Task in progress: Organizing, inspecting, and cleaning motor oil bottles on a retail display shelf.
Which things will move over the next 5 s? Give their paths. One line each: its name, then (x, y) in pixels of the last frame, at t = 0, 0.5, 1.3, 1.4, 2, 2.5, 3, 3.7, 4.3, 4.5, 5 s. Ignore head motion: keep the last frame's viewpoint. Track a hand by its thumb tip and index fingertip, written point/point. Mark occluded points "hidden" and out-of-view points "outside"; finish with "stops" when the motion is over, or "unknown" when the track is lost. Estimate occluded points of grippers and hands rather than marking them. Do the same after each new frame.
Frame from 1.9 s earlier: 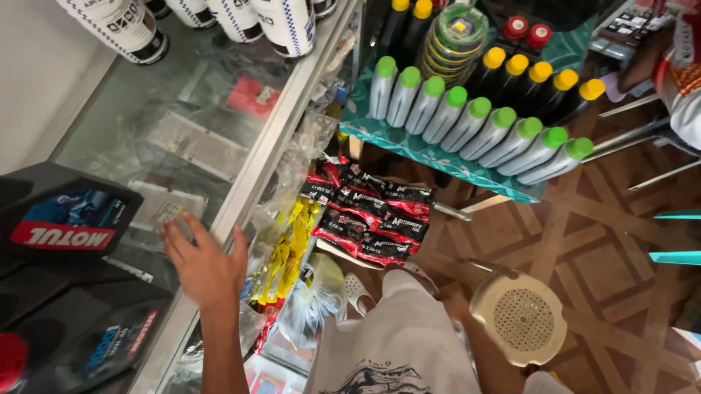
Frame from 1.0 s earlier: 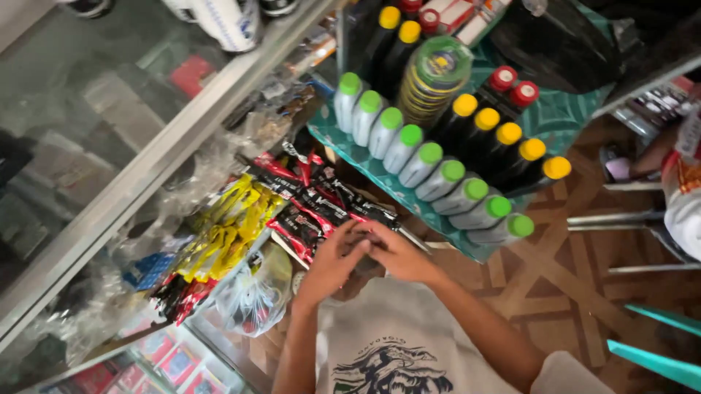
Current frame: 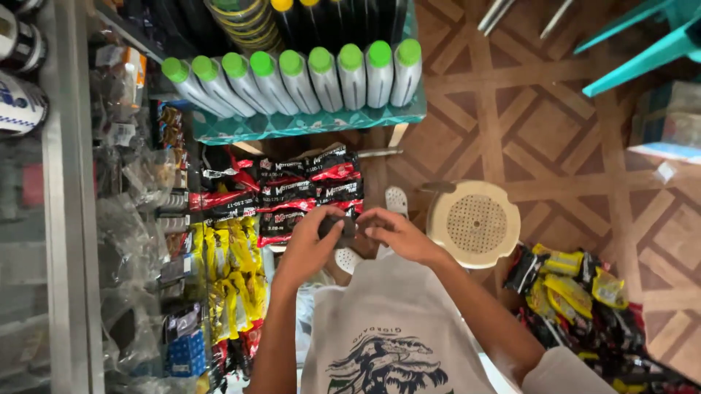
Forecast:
dark gray wiping cloth: (340, 229) (381, 196) (363, 215) (348, 225) (291, 223) (277, 207) (273, 229) (270, 209) (266, 200) (280, 211) (187, 235)
white scooter oil bottle: outside outside outside outside outside outside outside outside (105, 319) (176, 270) (215, 237)
left hand: (343, 228)/(347, 217) (378, 192)/(377, 185) (357, 203)/(359, 196) (338, 217)/(339, 211) (308, 336)/(307, 320) (85, 277)/(65, 261) outside outside (183, 293)/(123, 296) (223, 280)/(181, 262) (227, 238)/(213, 228)
right hand: (369, 232)/(360, 220) (396, 185)/(388, 176) (372, 214)/(363, 211) (359, 219)/(355, 220) (291, 229)/(293, 224) (271, 208)/(271, 206) (273, 238)/(271, 233) (264, 213)/(266, 210) (274, 194)/(272, 189) (271, 194)/(276, 198) (214, 266)/(202, 242)

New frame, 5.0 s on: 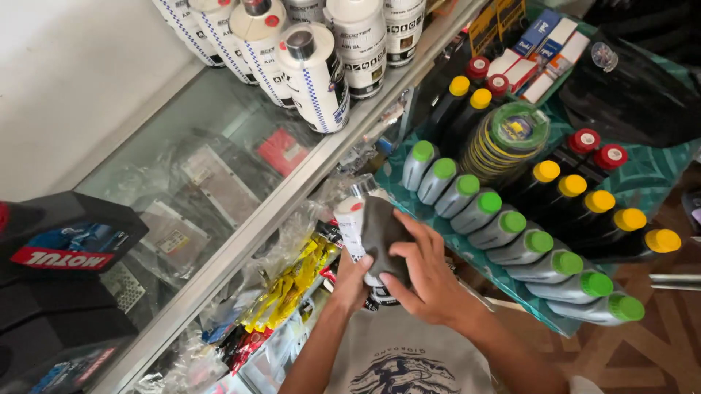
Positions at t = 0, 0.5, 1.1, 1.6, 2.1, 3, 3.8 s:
dark gray wiping cloth: (384, 239) (395, 244) (402, 205) (420, 218) (419, 211) (405, 264) (378, 220)
white scooter oil bottle: (361, 241) (361, 234) (381, 245) (389, 244) (393, 244) (370, 243) (377, 252)
left hand: (373, 251)/(361, 232) (357, 247)/(357, 224) (381, 259)/(378, 230) (385, 252)/(385, 227) (391, 250)/(373, 221) (365, 250)/(363, 229) (355, 235)/(370, 230)
right hand: (381, 275)/(390, 252) (382, 267)/(390, 216) (390, 227)/(397, 185) (391, 250)/(405, 199) (393, 231)/(410, 189) (400, 280)/(405, 233) (371, 230)/(370, 181)

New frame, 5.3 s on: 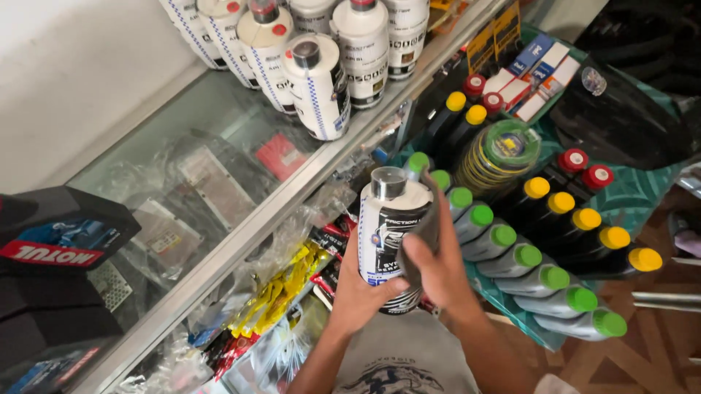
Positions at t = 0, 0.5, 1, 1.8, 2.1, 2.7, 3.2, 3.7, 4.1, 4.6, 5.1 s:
dark gray wiping cloth: (425, 230) (395, 292) (398, 287) (416, 249) (407, 208) (401, 294) (408, 219) (339, 260) (374, 268) (425, 232) (441, 275)
white scooter oil bottle: (392, 241) (357, 249) (359, 242) (376, 227) (374, 253) (354, 237) (360, 262) (347, 281) (345, 268) (421, 292) (389, 283)
left hand: (409, 284)/(381, 219) (333, 272)/(362, 256) (338, 270)/(363, 248) (393, 261)/(347, 204) (374, 276)/(359, 235) (370, 295)/(345, 233) (374, 307)/(355, 245) (367, 290)/(337, 234) (371, 305)/(337, 246) (428, 333)/(410, 265) (419, 315)/(370, 271)
right hand: (404, 243)/(424, 180) (381, 308)/(395, 237) (384, 300)/(384, 234) (385, 259)/(399, 207) (389, 242)/(388, 217) (399, 246)/(372, 252) (393, 236)/(395, 208) (331, 292)/(343, 223) (385, 275)/(363, 244) (426, 268)/(409, 262) (425, 287)/(415, 261)

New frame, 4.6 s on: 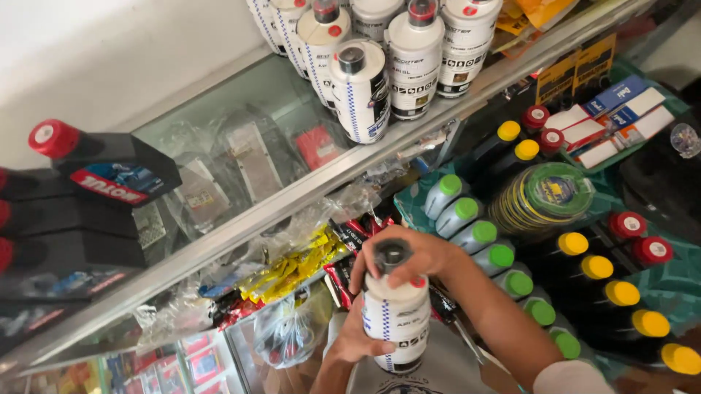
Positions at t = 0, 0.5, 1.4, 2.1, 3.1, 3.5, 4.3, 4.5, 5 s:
dark gray wiping cloth: (407, 254) (412, 299) (322, 200) hidden hidden hidden (317, 303) (356, 278) (361, 317)
white scooter oil bottle: (396, 310) (370, 291) (215, 134) (218, 49) (206, 52) (197, 68) stops
white scooter oil bottle: (267, 24) (267, 24) (267, 24) (267, 24) (254, 55) (241, 90) (330, 234) (351, 259) (353, 268)
left hand: (392, 349)/(397, 280) (390, 331)/(358, 275) (255, 185)/(205, 127) (242, 70)/(194, 42) (236, 75)/(175, 59) (254, 143)/(229, 81) (330, 264)/(329, 237) (357, 288)/(343, 253) (349, 297)/(348, 268)
right hand: (397, 289)/(385, 278) (393, 306)/(391, 279) (323, 187)/(316, 179) outside (246, 62)/(247, 16) (243, 112)/(209, 21) (302, 299)/(319, 239) (343, 305)/(356, 241) (355, 332)/(361, 275)

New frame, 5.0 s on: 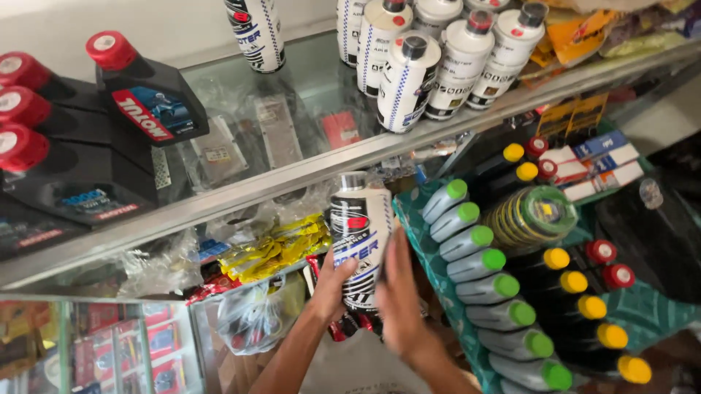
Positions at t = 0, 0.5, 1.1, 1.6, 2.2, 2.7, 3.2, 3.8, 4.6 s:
dark gray wiping cloth: (382, 274) (314, 277) (324, 276) (332, 275) (347, 271) (337, 268) (331, 238) (334, 232) (377, 286)
white scooter oil bottle: (360, 243) (315, 226) (312, 230) (317, 235) (326, 237) (333, 231) (331, 234) (328, 243) (340, 232)
left hand: (354, 267)/(354, 243) (298, 244)/(318, 224) (304, 242)/(312, 221) (306, 247)/(314, 230) (315, 236)/(314, 221) (315, 233)/(328, 226) (309, 231)/(334, 238) (318, 241)/(333, 238) (344, 274)/(342, 203)
right hand: (375, 286)/(389, 235) (298, 277)/(325, 226) (303, 261)/(325, 212) (328, 285)/(324, 240) (339, 282)/(343, 231) (329, 279)/(327, 238) (326, 253)/(327, 206) (327, 244)/(337, 191) (389, 259)/(370, 255)

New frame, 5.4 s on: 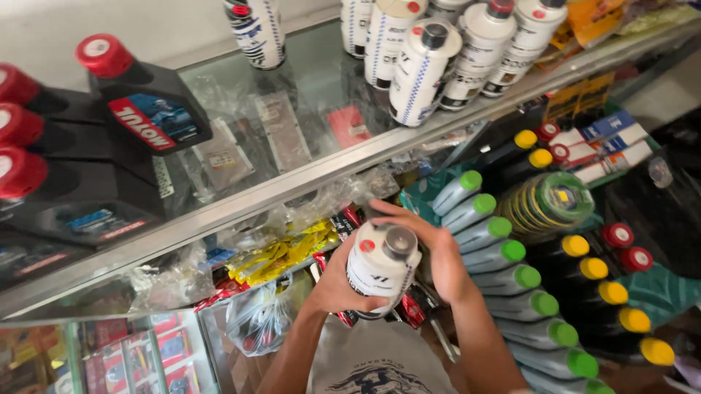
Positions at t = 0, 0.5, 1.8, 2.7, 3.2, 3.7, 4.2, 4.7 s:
dark gray wiping cloth: (422, 257) hidden (398, 227) (435, 173) hidden hidden hidden hidden
white scooter oil bottle: (382, 266) (387, 288) (374, 246) (324, 89) (308, 37) (314, 15) outside outside
left hand: (385, 308)/(380, 240) (389, 319)/(394, 251) (393, 278)/(365, 225) (367, 124)/(305, 66) (337, 69)/(286, 28) (343, 44)/(289, 19) (338, 22)/outside (337, 2)/outside
right hand: (434, 240)/(374, 217) (440, 223)/(365, 251) (389, 241)/(384, 212) (423, 165)/(421, 149) (313, 36)/outside (320, 23)/outside outside outside

